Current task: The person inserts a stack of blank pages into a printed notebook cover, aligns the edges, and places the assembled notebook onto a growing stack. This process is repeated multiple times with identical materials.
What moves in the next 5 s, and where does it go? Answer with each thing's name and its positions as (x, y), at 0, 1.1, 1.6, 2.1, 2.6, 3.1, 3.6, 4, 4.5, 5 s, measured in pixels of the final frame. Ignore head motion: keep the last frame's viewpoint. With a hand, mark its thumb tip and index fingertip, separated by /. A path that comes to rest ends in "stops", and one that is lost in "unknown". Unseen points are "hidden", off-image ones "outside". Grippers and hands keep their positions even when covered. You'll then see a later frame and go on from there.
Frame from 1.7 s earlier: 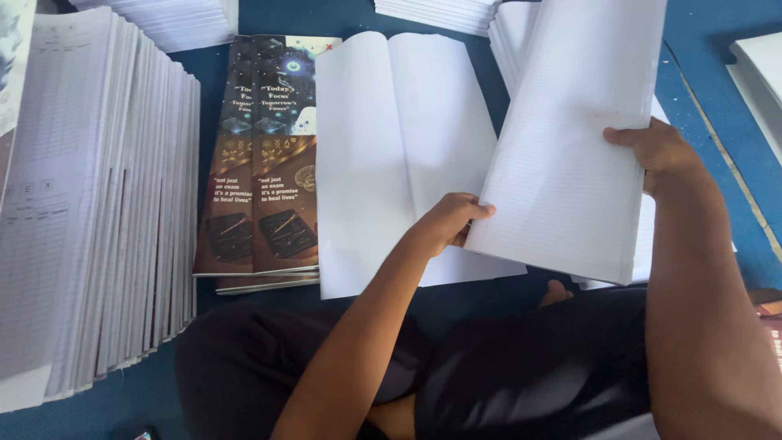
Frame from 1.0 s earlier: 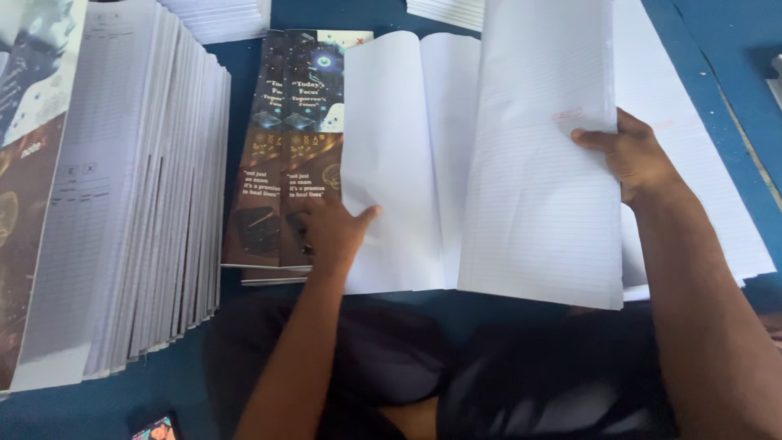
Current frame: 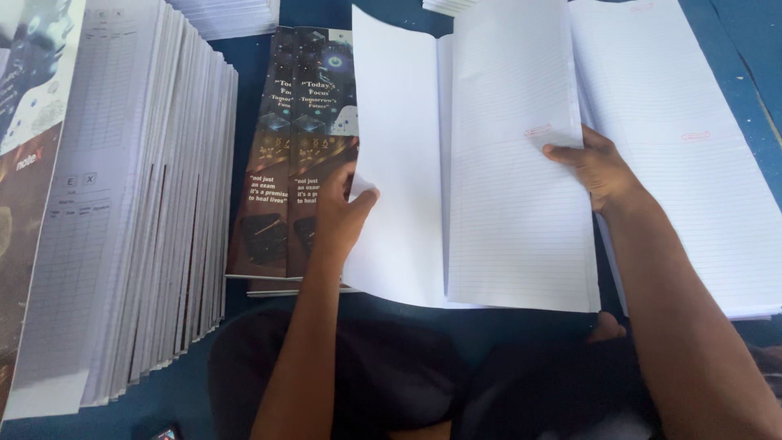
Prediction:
folded white index sheet: (403, 169) (476, 163) (474, 164) (467, 162) (465, 162) (465, 158) (464, 157) (463, 156) (463, 149) (458, 148)
left hand: (375, 191)/(371, 168) (415, 187)/(395, 169) (407, 176)/(419, 176) (402, 174)/(418, 173) (400, 171)/(417, 171) (398, 169)/(416, 169) (402, 167)/(420, 170) (410, 167)/(422, 173) (410, 159)/(423, 160) (414, 160)/(419, 146)
right hand: (540, 148)/(550, 130) (515, 158)/(516, 140) (510, 156)/(511, 141) (503, 167)/(505, 145) (502, 167)/(503, 146) (501, 172)/(503, 146) (503, 174)/(504, 147) (498, 173)/(505, 140) (500, 150)/(499, 131) (505, 143)/(491, 122)

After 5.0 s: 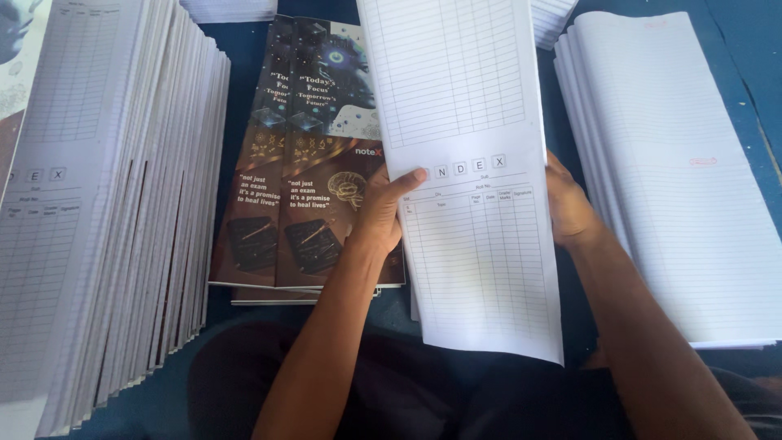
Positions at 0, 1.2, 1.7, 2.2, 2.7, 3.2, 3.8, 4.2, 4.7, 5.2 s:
folded white index sheet: (470, 164) (477, 178) (485, 185) stops
printed noteX notebook cover: (337, 144) (337, 144) (337, 144) (337, 144) (337, 144) (334, 147) (321, 149) (321, 147) (303, 133) (314, 150)
left hand: (423, 174)/(427, 158) (439, 182)/(441, 176) (442, 219)/(444, 217) (439, 223)/(441, 222) (440, 221)/(436, 228) (402, 230)/(357, 194) (380, 224)/(358, 191) (375, 215)/(369, 205) (359, 205)/(344, 164) (375, 253)/(362, 204)
right hand: (522, 162)/(504, 137) (502, 182)/(514, 155) (509, 179)/(511, 166) (503, 210)/(507, 210) (507, 203)/(511, 191) stops

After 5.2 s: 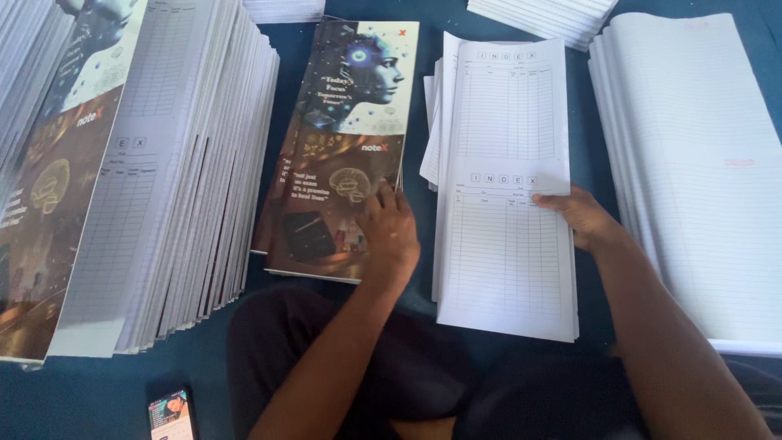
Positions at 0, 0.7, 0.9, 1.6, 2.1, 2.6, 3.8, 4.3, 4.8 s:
folded white index sheet: (510, 181) (509, 181) (508, 181) (522, 171) (587, 145) (590, 143) (553, 172) (561, 159) (588, 153)
printed noteX notebook cover: (351, 139) (351, 139) (337, 134) (403, 134) (416, 148) (425, 148) (462, 159) (474, 161) (501, 154)
left hand: (403, 238)/(393, 191) (399, 240)/(391, 178) (391, 217)/(371, 154) (438, 214)/(391, 139) (466, 238)/(446, 169) (472, 237)/(465, 175) (471, 201)/(466, 182) (421, 178)/(419, 159) (430, 175)/(431, 155)
right hand: (530, 196)/(538, 185) (529, 196)/(537, 186) (530, 195)/(536, 184) (541, 185)/(550, 163) (619, 157)/(634, 141) (622, 158)/(637, 138) (546, 184)/(543, 176) (548, 180)/(550, 162) (563, 173)/(560, 148)

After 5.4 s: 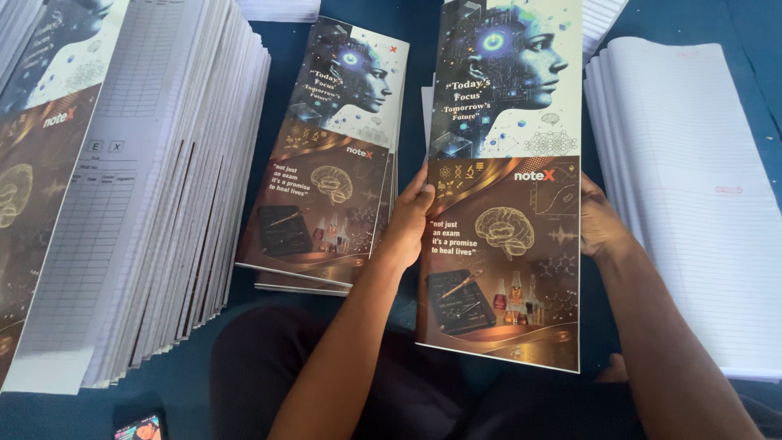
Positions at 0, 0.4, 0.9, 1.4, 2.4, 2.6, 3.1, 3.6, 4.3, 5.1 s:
left hand: (433, 184)/(433, 161) (432, 185)/(433, 160) (432, 184)/(433, 159) (430, 181)/(431, 156) (454, 189)/(439, 157) (455, 189)/(450, 172) (454, 195)/(450, 183) (457, 190)/(453, 180) (474, 329)/(486, 289) (443, 232)/(434, 212)
right hand: (549, 194)/(546, 166) (549, 195)/(545, 168) (547, 191)/(544, 175) (545, 195)/(544, 183) (545, 197)/(542, 183) (545, 192)/(555, 177) (557, 183)/(543, 182) (531, 188)/(531, 186) (544, 182)/(544, 179) (542, 184)/(541, 181)

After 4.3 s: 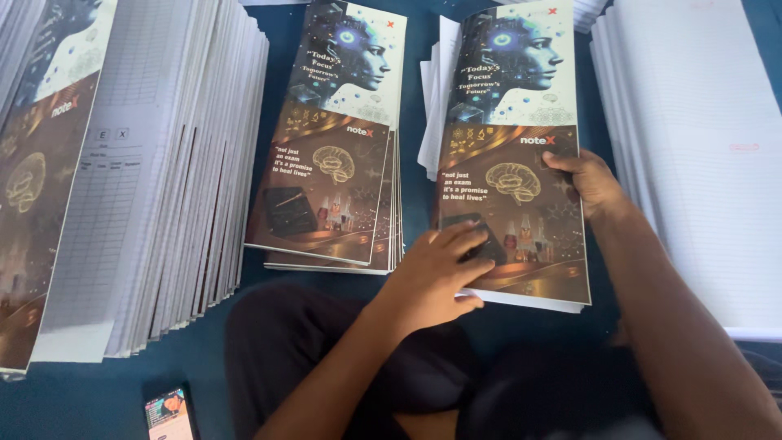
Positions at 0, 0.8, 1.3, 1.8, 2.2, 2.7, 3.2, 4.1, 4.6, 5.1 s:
printed noteX notebook cover: (511, 137) (512, 139) (512, 138) (509, 137) (488, 89) (349, 9) (87, 3) (116, 97) (123, 105) (114, 111)
left hand: (477, 302)/(489, 263) (446, 209)/(436, 190) (456, 156)/(462, 158) (459, 154)/(462, 153) (423, 106)/(429, 103) (259, 19)/(271, 36) outside (12, 133)/(24, 141) (36, 143)/(41, 142) (30, 152)/(12, 111)
right hand: (548, 156)/(548, 154) (546, 158)/(545, 156) (548, 160)/(545, 157) (549, 164)/(550, 162) (537, 131)/(533, 127) (417, 50)/(417, 55) (141, 19)/(152, 19) (147, 150)/(167, 138) (147, 163)/(186, 132) (143, 168)/(176, 84)

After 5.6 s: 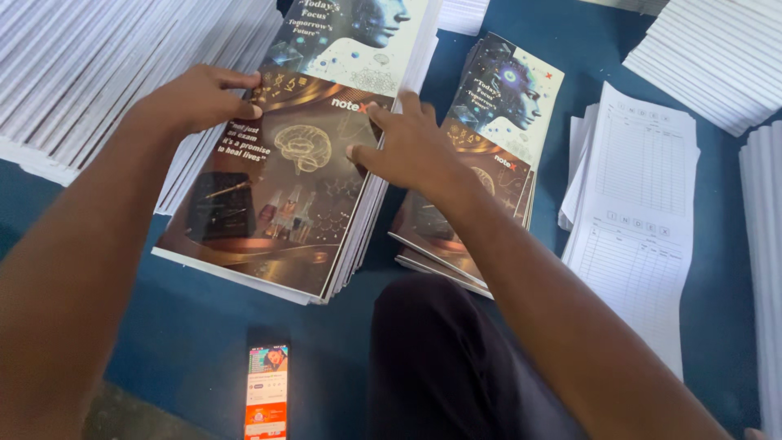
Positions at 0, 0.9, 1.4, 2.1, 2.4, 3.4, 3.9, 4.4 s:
printed noteX notebook cover: (318, 98) (324, 109) (316, 103) (311, 77) (290, 63) stops
folded white index sheet: (637, 222) (637, 222) (637, 222) (637, 222) (637, 222) (637, 222) (661, 224) (680, 230)
left hand: (253, 113)/(254, 82) (299, 100)/(316, 69) (338, 104)/(323, 46) (359, 56)/(356, 11) (496, 5)/(507, 5) (566, 283)/(570, 260) (552, 303)/(566, 274) (583, 287)/(586, 266)
right hand: (358, 156)/(375, 112) (359, 163)/(380, 123) (358, 162)/(375, 120) (526, 186)/(520, 158) (628, 225)/(615, 222) (664, 311)/(680, 310) (653, 317)/(662, 316) (669, 289)/(660, 297)

